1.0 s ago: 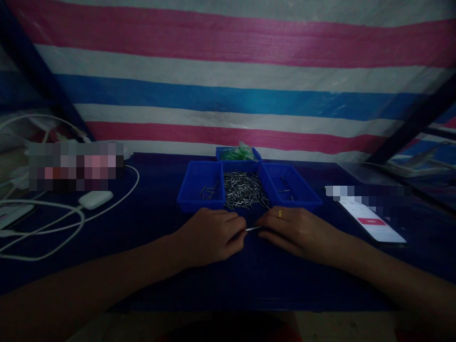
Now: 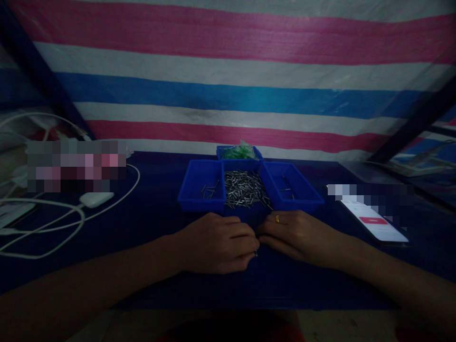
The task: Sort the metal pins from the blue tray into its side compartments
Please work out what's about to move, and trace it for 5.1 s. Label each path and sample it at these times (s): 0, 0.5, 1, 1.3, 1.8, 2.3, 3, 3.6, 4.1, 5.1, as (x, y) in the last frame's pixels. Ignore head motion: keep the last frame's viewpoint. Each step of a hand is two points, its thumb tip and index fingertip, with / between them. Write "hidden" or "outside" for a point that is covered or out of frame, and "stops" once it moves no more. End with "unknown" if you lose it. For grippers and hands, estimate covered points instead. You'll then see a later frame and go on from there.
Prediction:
small metal pin: (256, 253) (251, 240) (253, 242) (252, 242) (253, 239) (253, 232) (255, 240) (254, 237) (254, 234) (254, 232)
left hand: (250, 254)/(251, 250) (246, 244)/(238, 243) (249, 248)/(240, 245) (249, 246)/(240, 244) (251, 246)/(237, 244) (244, 239)/(234, 239) (243, 249)/(236, 250) (240, 241)/(234, 243) (241, 238)/(233, 239) (243, 236)/(235, 236)
right hand: (264, 240)/(262, 241) (263, 247)/(256, 240) (262, 249)/(259, 244) (262, 251)/(259, 245) (264, 242)/(266, 245) (267, 235)/(268, 236) (268, 244)/(271, 247) (269, 240)/(271, 243) (269, 239)/(269, 241) (269, 237)/(269, 239)

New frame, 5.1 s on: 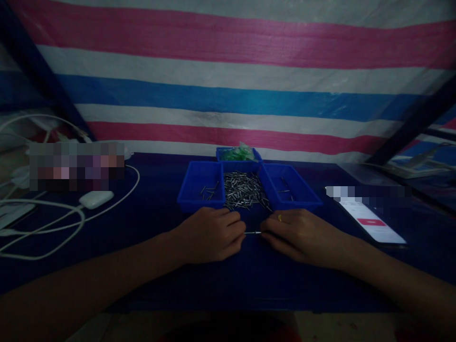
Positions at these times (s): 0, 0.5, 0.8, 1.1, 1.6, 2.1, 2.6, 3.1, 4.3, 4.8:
left hand: (242, 237)/(234, 237) (249, 243)/(250, 236) (250, 248)/(256, 243) (248, 246)/(251, 243) (246, 236)/(238, 235) (243, 233)/(239, 231) (242, 231)/(234, 232) (244, 234)/(239, 232) stops
right hand: (268, 238)/(268, 240) (266, 242)/(262, 246) (262, 246)/(262, 250) (262, 246)/(260, 244) (266, 233)/(265, 236) (264, 236)/(265, 238) (266, 230)/(265, 231) (269, 231)/(263, 231) (269, 234)/(269, 237) (269, 233)/(267, 235)

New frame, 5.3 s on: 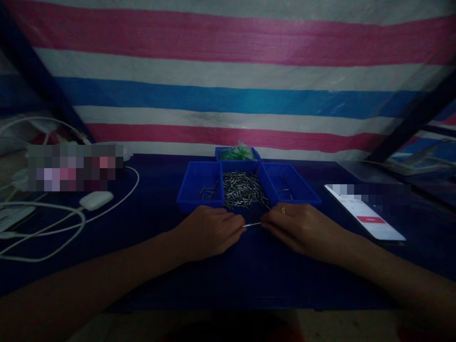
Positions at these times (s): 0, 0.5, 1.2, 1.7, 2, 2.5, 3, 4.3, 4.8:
small metal pin: (252, 224) (255, 237) (252, 224) (266, 190) hidden hidden hidden hidden hidden
left hand: (243, 230)/(236, 229) (243, 241)/(248, 238) (240, 228)/(235, 227) (238, 227)/(234, 222) (232, 224)/(227, 220) (233, 223)/(234, 205) (231, 222)/(232, 205) (240, 236)/(240, 233) (246, 240)/(249, 237)
right hand: (268, 227)/(267, 229) (264, 239)/(267, 243) (266, 229)/(268, 232) (281, 199)/(277, 199) (293, 175)/(294, 171) (264, 234)/(251, 224) (265, 240)/(253, 234) (261, 241)/(255, 236) (259, 240)/(259, 242)

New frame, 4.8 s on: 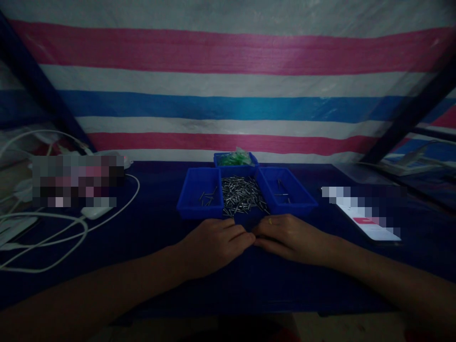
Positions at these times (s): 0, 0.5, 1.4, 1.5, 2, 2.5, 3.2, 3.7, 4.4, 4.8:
small metal pin: hidden (251, 231) (251, 236) (250, 236) (253, 245) (251, 234) stops
left hand: (246, 244)/(249, 241) (246, 237)/(242, 234) (246, 240)/(241, 237) (245, 240)/(240, 239) (250, 245)/(242, 242) (242, 238)/(238, 237) (237, 243)/(236, 243) (240, 237)/(239, 240) (244, 239)/(246, 237) (247, 239)/(243, 239)

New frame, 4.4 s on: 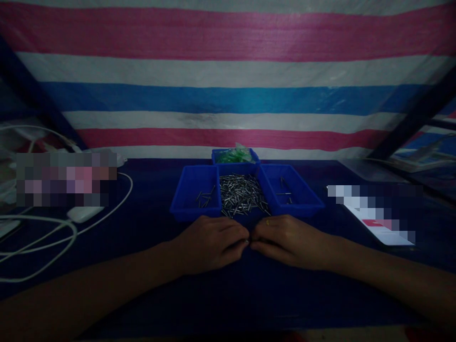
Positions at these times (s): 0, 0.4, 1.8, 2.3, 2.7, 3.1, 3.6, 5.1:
left hand: (244, 245)/(246, 243) (247, 245)/(243, 244) (243, 247)/(242, 247) (245, 250)/(247, 244) (226, 215)/(226, 207) (219, 206)/(221, 195) (233, 251)/(228, 248) (232, 241)/(232, 236)
right hand: (256, 249)/(258, 251) (257, 244)/(260, 248) (262, 249)/(263, 248) (258, 245)/(262, 249) (255, 236)/(242, 225) (255, 236)/(241, 221) (256, 234)/(246, 222) (256, 234)/(242, 222)

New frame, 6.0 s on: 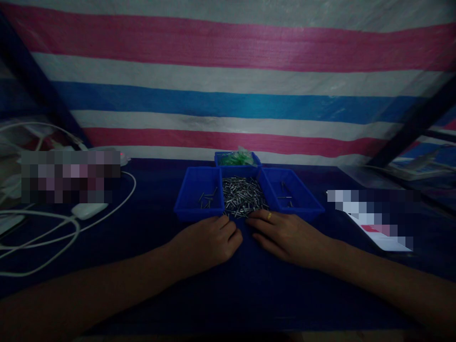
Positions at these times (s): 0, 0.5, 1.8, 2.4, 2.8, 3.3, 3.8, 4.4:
left hand: (231, 239)/(234, 237) (223, 234)/(231, 229) (238, 251)/(242, 246) (243, 250)/(243, 246) (239, 245)/(237, 242) (241, 245)/(238, 241) (242, 246)/(239, 242) (245, 257)/(247, 255)
right hand: (257, 236)/(245, 226) (258, 237)/(245, 225) (258, 237)/(246, 225) (259, 248)/(255, 247) (260, 246)/(254, 241) (260, 244)/(257, 242) (260, 244)/(263, 247) (256, 251)/(262, 253)

